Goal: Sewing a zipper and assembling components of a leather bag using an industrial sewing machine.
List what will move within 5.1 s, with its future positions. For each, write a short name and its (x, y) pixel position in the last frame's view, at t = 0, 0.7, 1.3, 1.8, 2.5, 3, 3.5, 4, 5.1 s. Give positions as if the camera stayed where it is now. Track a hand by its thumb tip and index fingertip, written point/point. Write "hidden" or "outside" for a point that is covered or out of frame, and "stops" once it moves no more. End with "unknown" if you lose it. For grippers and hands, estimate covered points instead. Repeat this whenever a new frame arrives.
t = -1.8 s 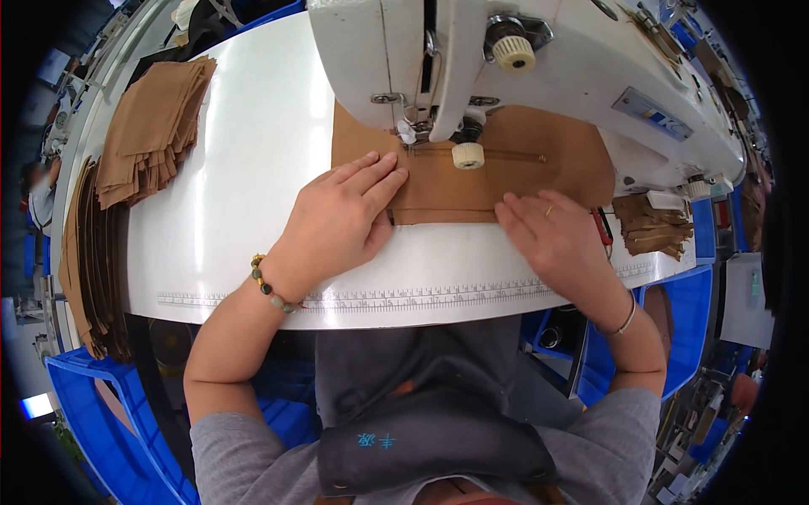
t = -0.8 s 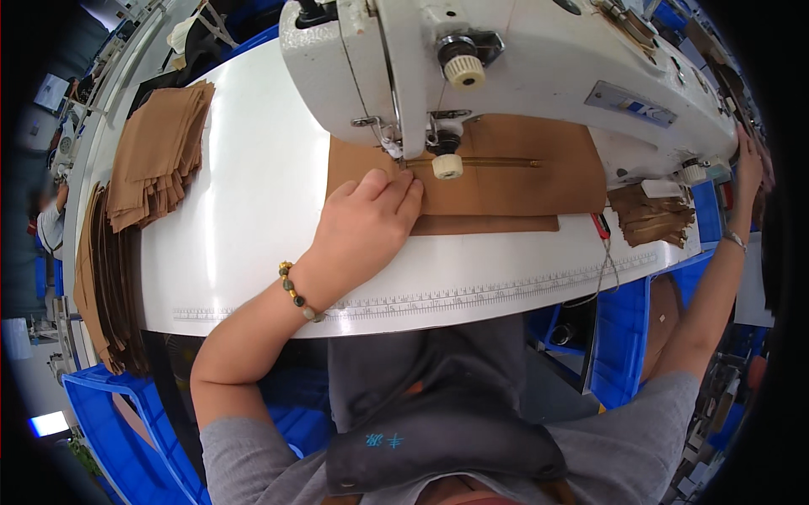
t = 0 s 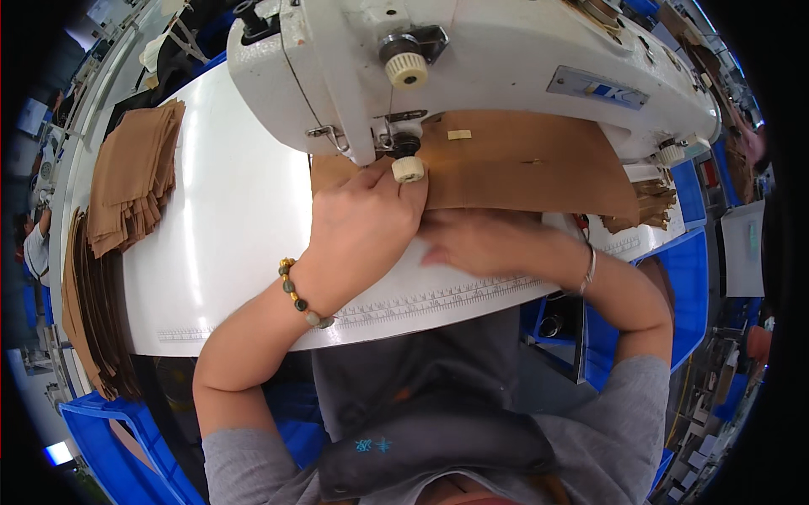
brown leather bag panel with gold zipper: (474, 149) (459, 152) (446, 148) (441, 149) (436, 143) (432, 146) (420, 154) (420, 149) (442, 149)
left hand: (396, 200)/(413, 174) (363, 203)/(377, 183) (351, 233)/(370, 197) (327, 210)/(327, 181) (366, 132)/(368, 109) (324, 179)/(316, 153) (377, 216)/(372, 183) (382, 212)/(377, 179) (374, 211)/(371, 178)
right hand: (434, 254)/(420, 220) (602, 341)/(591, 318) (435, 208)/(404, 176) (413, 197)/(399, 174) (418, 198)/(402, 176) (400, 236)/(394, 178) (728, 86)/(724, 87) (729, 131)/(723, 128) (518, 174)/(515, 155)

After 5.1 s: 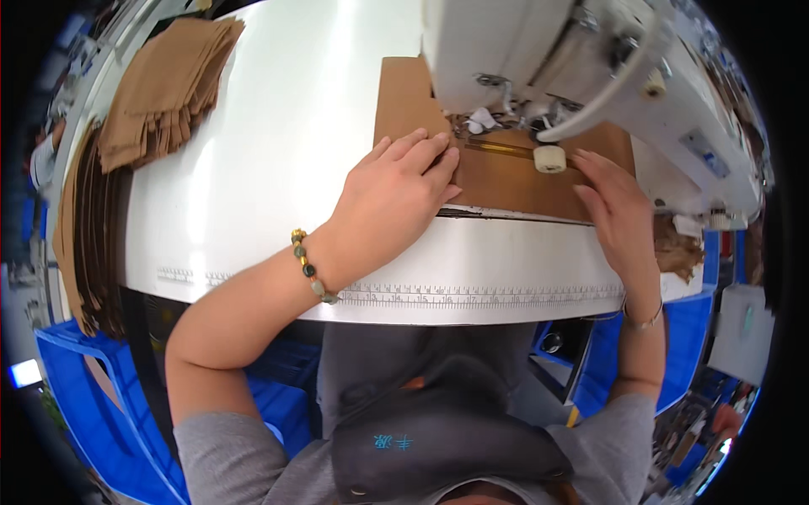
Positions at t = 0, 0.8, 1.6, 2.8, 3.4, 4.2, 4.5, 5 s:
brown leather bag panel with gold zipper: (528, 144) (531, 140) (530, 141) (510, 238) (496, 241) (497, 246) (494, 239) (502, 240)
left hand: (446, 187)/(454, 151) (439, 186)/(447, 157) (438, 177)/(444, 153) (410, 166)/(417, 132) (429, 216)/(430, 161) (434, 233)/(443, 163) (435, 230)/(447, 161) (441, 219)/(446, 158)
right hand: (586, 191)/(587, 172) (482, 177)/(479, 167) (483, 168)/(472, 142) (466, 213)/(474, 166) (453, 225)/(475, 173) (452, 246)/(474, 168) (453, 244)/(475, 168) (456, 336)/(457, 276)

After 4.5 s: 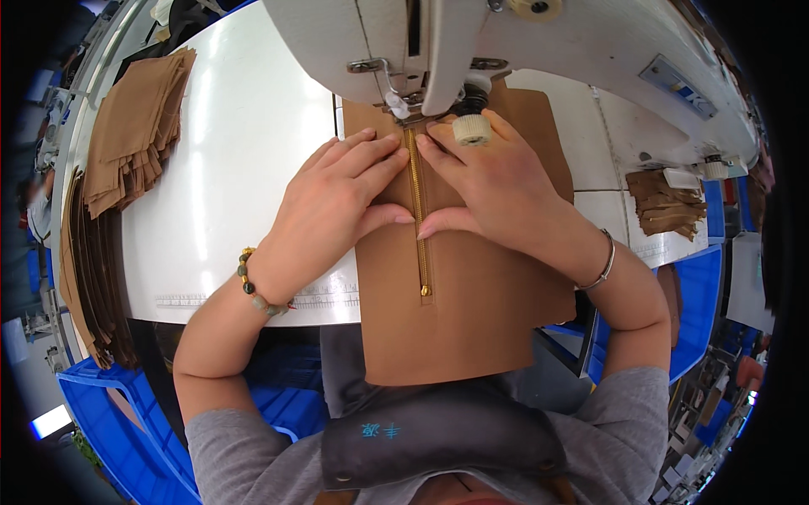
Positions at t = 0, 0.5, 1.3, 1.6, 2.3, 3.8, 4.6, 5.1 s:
brown leather bag panel with gold zipper: (464, 221) (470, 221) (465, 214) (465, 212) (486, 194) (467, 215) (463, 216) (462, 208)
left hand: (401, 221)/(401, 148) (405, 209)/(399, 145) (400, 298)/(407, 285) (401, 307)/(413, 289) (430, 310)/(425, 288) (416, 350)/(418, 308) (402, 285)/(402, 222) (412, 304)/(404, 212)
right hand: (423, 232)/(433, 151) (437, 326)/(425, 266) (500, 324)/(469, 291) (513, 328)/(477, 294) (540, 284)/(540, 260) (425, 345)/(412, 286) (429, 324)/(424, 270) (434, 300)/(432, 217)

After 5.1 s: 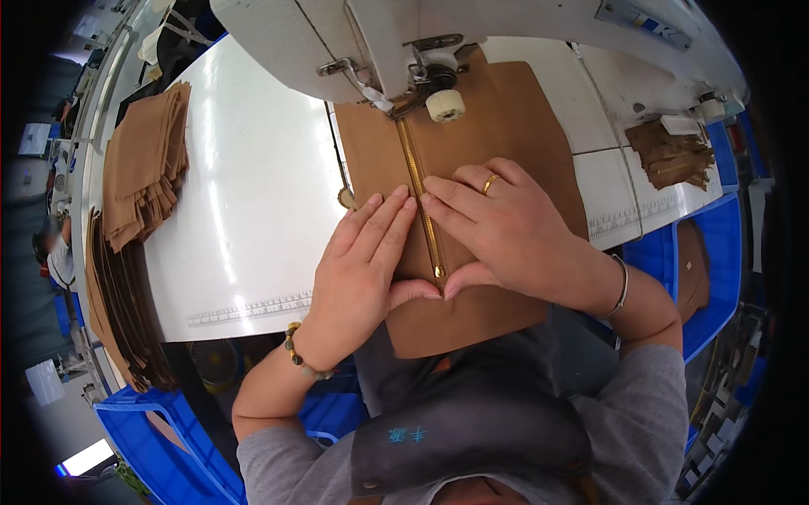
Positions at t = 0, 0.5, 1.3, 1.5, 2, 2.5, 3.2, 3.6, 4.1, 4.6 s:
brown leather bag panel with gold zipper: (465, 189) (466, 188) (457, 144) (456, 144) (456, 141) (453, 135) (445, 102) (431, 103) (434, 106) (439, 102)
left hand: (431, 291)/(409, 201) (434, 289)/(416, 201) (419, 210)/(392, 127) (419, 211)/(393, 131) (407, 235)/(401, 184) (410, 224)/(401, 173) (391, 170)/(390, 141) (339, 159)/(339, 149) (387, 160)/(383, 152) (383, 171)/(388, 152)
right hand: (452, 284)/(436, 202) (461, 284)/(442, 199) (435, 209)/(428, 142) (434, 204)/(425, 141) (443, 232)/(429, 180) (439, 218)/(427, 166) (436, 193)/(424, 138) (434, 183)/(430, 164) (444, 151)/(448, 140) (441, 151)/(435, 133)

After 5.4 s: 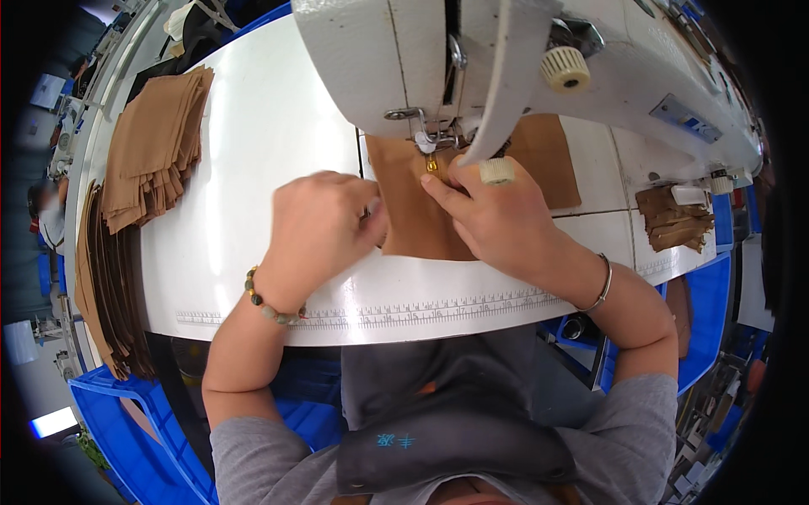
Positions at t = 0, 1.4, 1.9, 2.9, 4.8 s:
left hand: (371, 204)/(362, 202) (436, 251)/(419, 183) (437, 251)/(421, 182) (434, 225)/(418, 161) (437, 214)/(424, 157)
right hand: (460, 208)/(430, 180) (468, 182)/(458, 171) (450, 212)/(448, 182) (449, 183)/(448, 166) (753, 158)/(752, 152)

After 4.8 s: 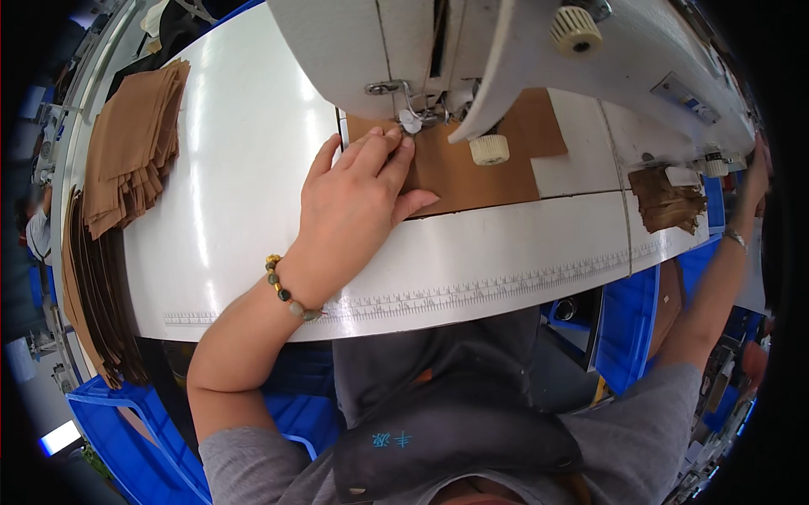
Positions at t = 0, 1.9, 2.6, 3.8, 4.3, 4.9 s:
brown leather bag panel with gold zipper: (461, 134) (498, 185) (490, 181) (495, 178) (495, 176) (494, 168)
left hand: (424, 198)/(409, 139) (422, 229)/(399, 159) (426, 226)/(400, 152) (422, 215)/(398, 143) (425, 217)/(398, 146) (378, 156)/(354, 175)
right hand: (746, 144)/(745, 138) (465, 204)/(439, 159) (449, 194)/(445, 156) (482, 90)/(496, 80) (489, 118)/(521, 119) (387, 295)/(399, 217)

